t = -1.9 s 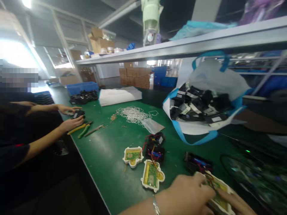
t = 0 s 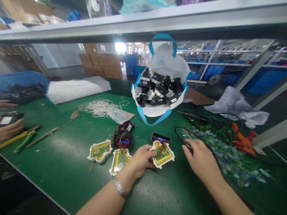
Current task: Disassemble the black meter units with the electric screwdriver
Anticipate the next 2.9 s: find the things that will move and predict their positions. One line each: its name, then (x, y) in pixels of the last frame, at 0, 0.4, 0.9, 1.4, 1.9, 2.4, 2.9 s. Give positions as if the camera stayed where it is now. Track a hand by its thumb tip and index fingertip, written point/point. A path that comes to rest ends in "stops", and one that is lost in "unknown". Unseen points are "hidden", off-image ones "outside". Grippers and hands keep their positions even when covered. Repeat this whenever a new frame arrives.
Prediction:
black meter unit with white circuit board cover: (162, 150) (156, 151) (150, 153) (148, 151) stops
black electric screwdriver: (193, 150) (198, 158) (200, 163) (179, 122) (157, 123) (155, 124) (154, 124)
left hand: (159, 152)/(157, 151) (156, 148)/(155, 148) (156, 159)/(152, 154) (155, 161)/(155, 157) (154, 161)/(153, 156) stops
right hand: (184, 146)/(184, 141) (205, 163)/(200, 156) (200, 168)/(201, 157) (176, 120)/(195, 100) (158, 118)/(164, 108) (156, 120)/(162, 111) (155, 120)/(163, 111)

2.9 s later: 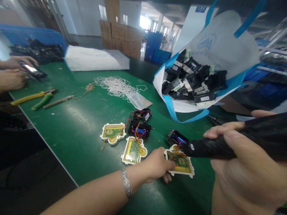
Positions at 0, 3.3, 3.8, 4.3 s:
black meter unit with white circuit board cover: (179, 156) (218, 196) stops
left hand: (174, 166)/(172, 160) (167, 148)/(166, 150) (146, 155)/(149, 151) (105, 100)/(102, 91)

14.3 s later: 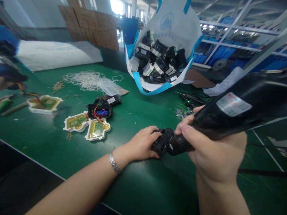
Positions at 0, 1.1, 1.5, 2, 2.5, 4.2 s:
black electric screwdriver: (229, 110) (223, 133) (211, 127) (222, 128) (238, 120) hidden
black meter unit with white circuit board cover: (162, 142) (168, 147) (167, 148) (167, 147) (174, 158) (158, 125)
left hand: (159, 159)/(164, 135) (160, 164)/(166, 141) (161, 160)/(163, 142) (162, 159)/(164, 141) (166, 169)/(170, 149) (160, 138)/(156, 124)
right hand: (184, 121)/(193, 111) (195, 131)/(208, 112) (173, 131)/(180, 126) (196, 127)/(207, 113) (214, 109)/(231, 102) unknown

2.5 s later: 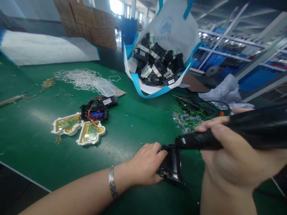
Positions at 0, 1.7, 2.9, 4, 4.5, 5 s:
black electric screwdriver: (240, 130) hidden (210, 156) stops
black meter unit with white circuit board cover: (171, 164) (155, 129) (158, 134) (160, 144) (160, 143) (163, 145)
left hand: (163, 176)/(167, 155) (157, 143)/(153, 128) (153, 130)/(152, 132) (153, 131)/(157, 135) (156, 136)/(156, 139) (159, 135)/(161, 139)

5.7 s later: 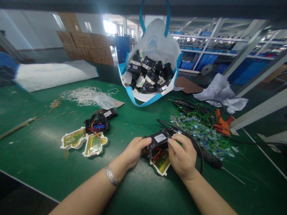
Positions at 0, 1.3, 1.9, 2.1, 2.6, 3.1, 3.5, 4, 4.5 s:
black meter unit with white circuit board cover: (158, 148) (157, 149) (154, 144) (151, 139) (146, 133) (144, 127) (146, 131) (146, 132) (148, 134)
thin white rubber gasket: hidden (165, 141) (158, 139) (152, 138) (142, 149) (154, 151) hidden hidden hidden
left hand: (152, 139)/(157, 142) (151, 138)/(156, 142) (146, 132)/(151, 135) (143, 129)/(146, 131) (138, 124)/(141, 126) (132, 121)/(136, 121) (130, 122)/(141, 122) (130, 119)/(136, 120) (144, 133)/(141, 125)
right hand: (172, 142)/(167, 141) (169, 139)/(169, 139) (166, 141)/(165, 142) (162, 144)/(161, 146) (146, 163)/(142, 162) (164, 157)/(159, 154) (156, 156)/(156, 131) (158, 149)/(159, 134) (162, 140)/(165, 133)

